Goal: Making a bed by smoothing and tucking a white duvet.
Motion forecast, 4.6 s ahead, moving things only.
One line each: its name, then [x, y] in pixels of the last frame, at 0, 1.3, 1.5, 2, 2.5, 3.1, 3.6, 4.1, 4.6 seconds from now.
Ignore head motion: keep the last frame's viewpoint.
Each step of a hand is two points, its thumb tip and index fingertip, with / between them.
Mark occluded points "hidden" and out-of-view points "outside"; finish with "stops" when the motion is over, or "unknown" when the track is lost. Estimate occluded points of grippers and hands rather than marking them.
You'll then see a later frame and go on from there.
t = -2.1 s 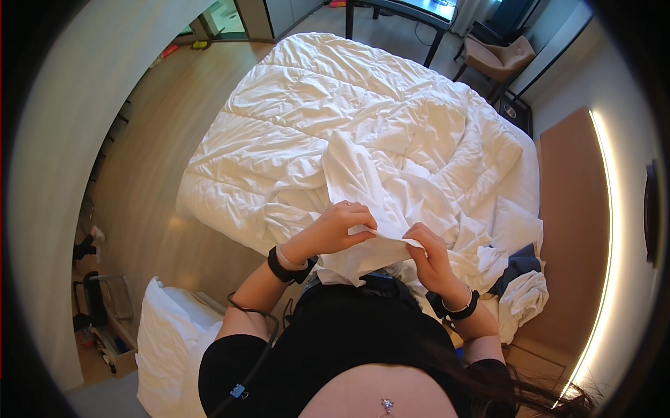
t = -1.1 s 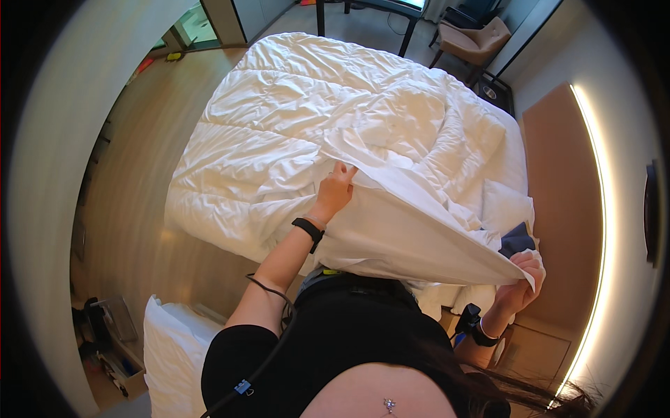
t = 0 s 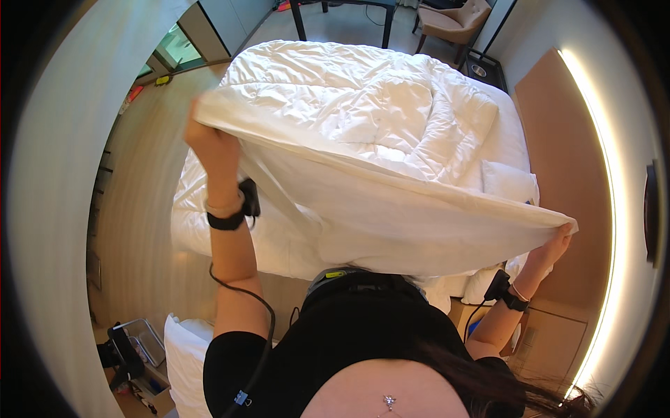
white duvet cover: [372, 204] [370, 220] [363, 221] [365, 228] [364, 222] [363, 225] [358, 219] [351, 219] [366, 204]
left hand: [228, 104]/[221, 96] [315, 231]/[309, 226] [326, 245]/[326, 233] [330, 242]/[336, 233] [312, 217]/[313, 213] [271, 199]/[278, 190] [346, 221]/[351, 215] [302, 224]/[297, 221] [311, 216]/[319, 208]
right hand: [570, 223]/[563, 215] [353, 234]/[344, 229] [376, 227]/[371, 223] [421, 234]/[414, 225] [434, 217]/[428, 209] [480, 212]/[476, 210] [351, 216]/[351, 200] [385, 207]/[389, 205] [407, 147]/[416, 135]

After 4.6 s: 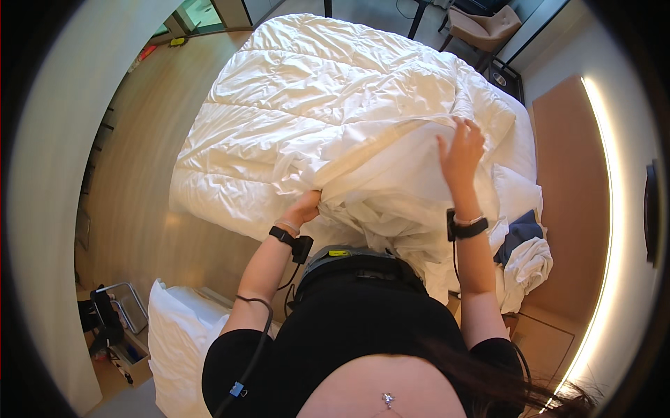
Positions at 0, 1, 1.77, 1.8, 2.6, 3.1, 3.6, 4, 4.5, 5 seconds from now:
white duvet cover: [387, 183] [406, 187] [403, 181] [403, 181] [406, 179] [395, 182] [388, 179] [410, 186] [402, 184] [403, 180]
left hand: [331, 186]/[338, 180] [276, 183]/[280, 180] [345, 202]/[332, 171] [350, 208]/[344, 175] [319, 170]/[326, 166] [315, 208]/[321, 201] [295, 161]/[294, 160] [347, 208]/[335, 205] [286, 217]/[290, 215] [334, 200]/[330, 203]
right hand: [448, 131]/[458, 122] [518, 175]/[520, 167] [352, 214]/[358, 198] [349, 215]/[354, 198] [356, 201]/[356, 195] [332, 202]/[331, 194] [401, 196]/[397, 183] [327, 238]/[324, 229] [378, 167]/[389, 149] [359, 196]/[358, 193]

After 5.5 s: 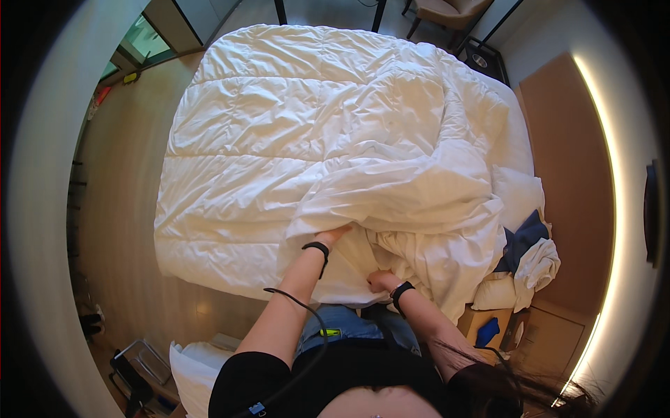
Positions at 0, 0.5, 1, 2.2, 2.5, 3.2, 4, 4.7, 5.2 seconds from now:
white duvet cover: [408, 209] [397, 211] [401, 223] [422, 272] [426, 241] [420, 228] [426, 240] [427, 256] [420, 243]
left hand: [346, 225]/[345, 211] [320, 266]/[312, 257] [356, 238]/[356, 247] [330, 283]/[319, 251] [322, 262]/[304, 242] [353, 232]/[354, 229] [375, 215]/[364, 211] [368, 342]/[361, 337] [352, 268]/[339, 254]
right hand: [374, 287]/[372, 282] [361, 238]/[366, 225] [365, 272]/[373, 276] [510, 316]/[517, 309] [572, 261]/[568, 249] [508, 239]/[533, 239] [406, 325]/[402, 318] [436, 240]/[431, 220] [468, 265]/[463, 258]

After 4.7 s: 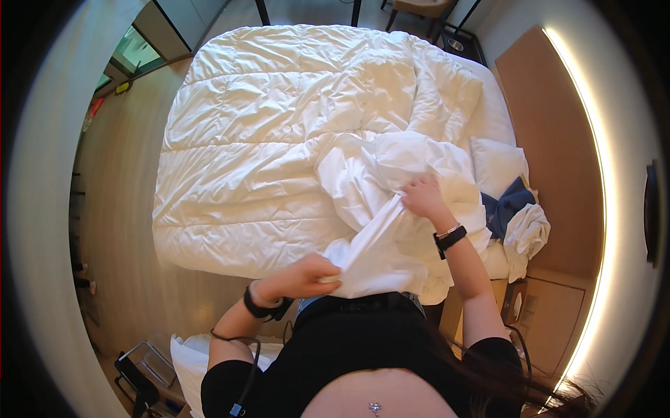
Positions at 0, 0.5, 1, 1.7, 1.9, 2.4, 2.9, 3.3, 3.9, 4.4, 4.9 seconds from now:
white duvet cover: [398, 209] [397, 206] [420, 204] [419, 207] [425, 211] [415, 223] [422, 228] [432, 247] [423, 230] [424, 237] [425, 246]
left hand: [341, 283]/[334, 279] [333, 232]/[322, 221] [417, 211]/[407, 211] [379, 243]/[373, 241] [372, 266]/[377, 265] [364, 243]/[375, 247] [390, 278]/[399, 253] [385, 299]/[397, 261] [391, 270]/[400, 244] [346, 234]/[339, 222] [405, 274]/[410, 268]
right hand: [412, 202]/[404, 184] [448, 228]/[443, 222] [478, 254]/[478, 253] [488, 201]/[498, 191] [480, 219]/[495, 199] [426, 236]/[434, 236] [416, 273]/[420, 261] [396, 268]/[403, 251] [413, 258]/[422, 250] [435, 286]/[446, 275] [434, 258]/[431, 259]

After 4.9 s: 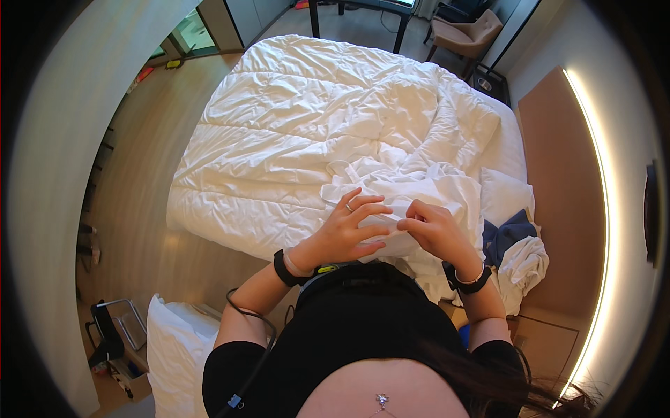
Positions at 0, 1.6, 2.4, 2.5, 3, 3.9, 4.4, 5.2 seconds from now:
white duvet cover: [403, 214] [393, 167] [390, 211] [391, 211] [396, 209] [410, 199] [400, 204] [395, 203]
left hand: [382, 242]/[386, 233] [252, 80]/[248, 78] [273, 159]/[274, 155] [275, 167]/[275, 165] [297, 176]/[303, 168] [332, 205]/[339, 191] [337, 203]/[339, 191] [299, 169]/[303, 165]
right hand: [411, 230]/[407, 227] [576, 140]/[579, 137] [523, 180]/[525, 182] [521, 183]/[524, 185] [506, 179]/[515, 172] [346, 214]/[355, 204] [377, 195]/[387, 190] [460, 196]/[471, 198]

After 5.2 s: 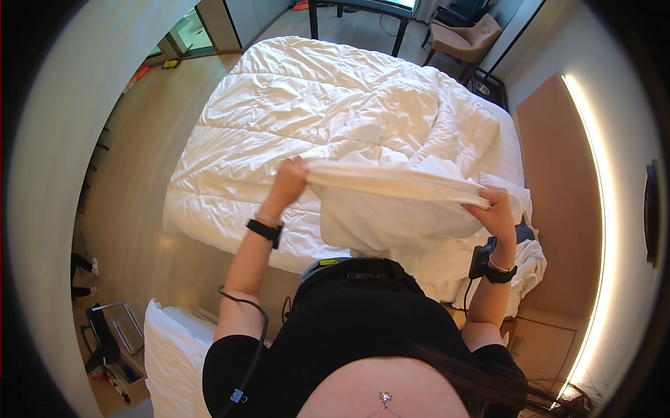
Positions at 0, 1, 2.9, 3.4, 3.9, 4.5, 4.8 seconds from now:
left hand: [305, 173]/[308, 169] [339, 179]/[341, 166] [383, 233]/[379, 220] [386, 217]/[389, 219] [396, 235]/[390, 229] [387, 245]/[384, 235] [381, 227]/[374, 225]
right hand: [468, 202]/[478, 204] [392, 200]/[400, 180] [432, 242]/[464, 221] [426, 234]/[453, 219] [419, 220]/[419, 214] [391, 239]/[395, 234] [399, 236]/[411, 230]

